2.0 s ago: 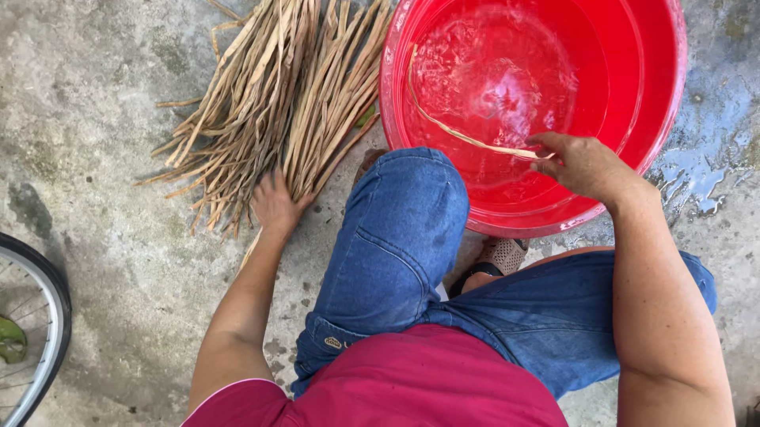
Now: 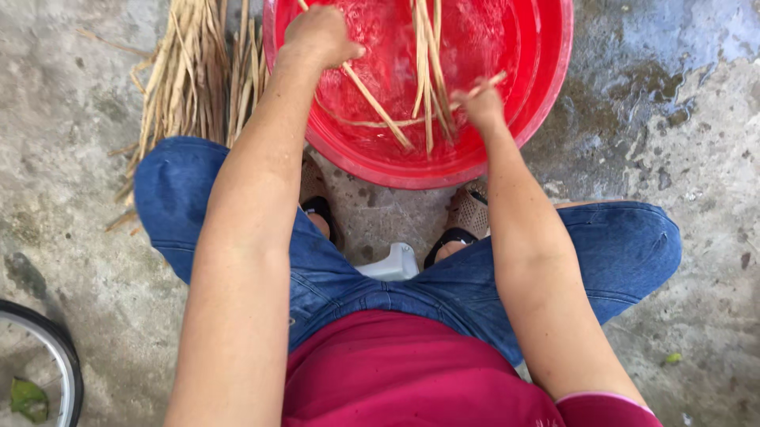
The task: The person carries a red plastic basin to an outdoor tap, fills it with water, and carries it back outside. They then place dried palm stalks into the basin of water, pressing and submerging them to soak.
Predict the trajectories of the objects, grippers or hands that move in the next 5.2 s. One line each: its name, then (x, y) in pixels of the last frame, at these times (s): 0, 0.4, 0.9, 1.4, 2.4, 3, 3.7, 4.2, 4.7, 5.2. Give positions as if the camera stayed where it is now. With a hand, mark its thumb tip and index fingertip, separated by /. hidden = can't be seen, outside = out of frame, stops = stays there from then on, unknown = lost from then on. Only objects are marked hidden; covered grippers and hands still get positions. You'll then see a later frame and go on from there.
thin curved palm stalk: (380, 123) (380, 123) (380, 123) (380, 123) (380, 123) (380, 123) (380, 123) (380, 123) (380, 123) (334, 100)
small bunch of dried palm stalks: (427, 53) (427, 53) (428, 15) (420, 26) (410, 45) (450, 91) (429, 96) (379, 41) (412, 82) (431, 67)
left hand: (366, 59)/(338, 54) (400, 68)/(375, 74) (381, 81)/(377, 96) (395, 70)/(389, 82) (410, 59)/(417, 78) (419, 128)/(412, 147) (410, 136)/(411, 152) (336, 51)/(351, 59) (361, 78)/(338, 52) (391, 143)/(396, 145)
right hand: (442, 76)/(469, 59) (433, 54)/(441, 59) (446, 76)/(440, 79) (432, 76)/(434, 74) (396, 37)/(388, 55) (468, 35)/(450, 43) (428, 46)/(415, 47) (554, 21)/(506, 8) (484, 57)/(469, 66) (407, 83)/(410, 80)

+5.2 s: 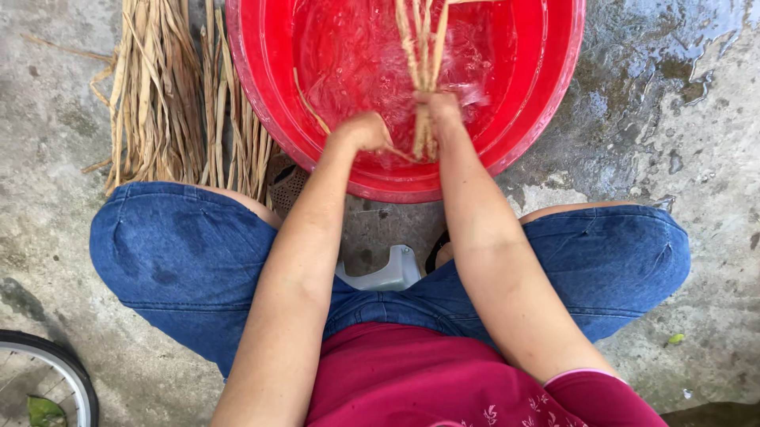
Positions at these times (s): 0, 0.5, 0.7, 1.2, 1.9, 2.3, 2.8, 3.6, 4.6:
thin curved palm stalk: (316, 116) (294, 68) (275, 24) stops
small bunch of dried palm stalks: (424, 59) (386, 74) (386, 74) (374, 52) (321, 71) stops
dried palm stalk: hidden (431, 56) (428, 45) (415, 43) (424, 62) (406, 66) (396, 44) (380, 8) (192, 101)
dried palm stalk: hidden hidden hidden hidden hidden hidden (392, 71) (398, 6) hidden
right hand: (397, 79)/(402, 74) (409, 75)/(410, 74) (411, 72)/(412, 73) (389, 68)/(381, 70) (418, 31)/(397, 45) (404, 34)/(388, 46) (382, 71)/(391, 98) (360, 19)/(341, 31) (339, 56)/(354, 25)

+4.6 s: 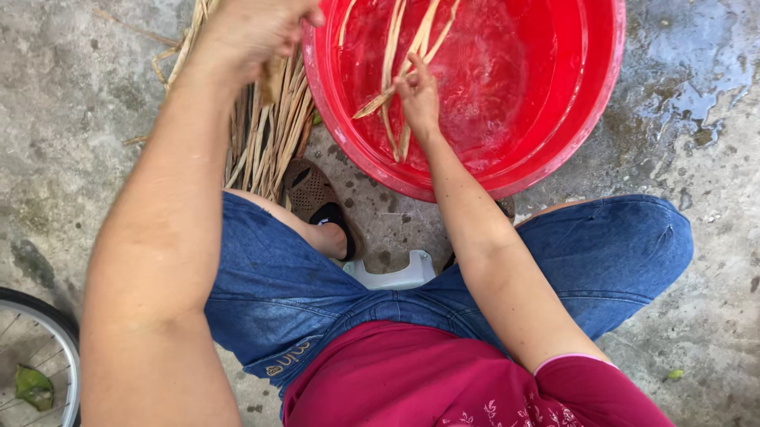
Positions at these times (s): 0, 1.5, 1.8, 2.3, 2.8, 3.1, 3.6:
dried palm stalk: (268, 81) (454, 61) (230, 64) (386, 11) (402, 7) (426, 34) (202, 47)
dried palm stalk: (422, 62) (487, 59) hidden hidden hidden hidden hidden
dried palm stalk: hidden (449, 147) (449, 147) (462, 62) (467, 34) (476, 59) hidden
left hand: outside/(319, 17) (409, 110)/(400, 127) outside (384, 68)/(385, 63) (394, 55)/(385, 47) (402, 90)/(389, 91) outside
right hand: (394, 62)/(410, 37) (471, 52)/(473, 52) (528, 68)/(506, 91) (425, 82)/(418, 88) (414, 44)/(398, 34) (464, 33)/(449, 41) (485, 44)/(469, 57)

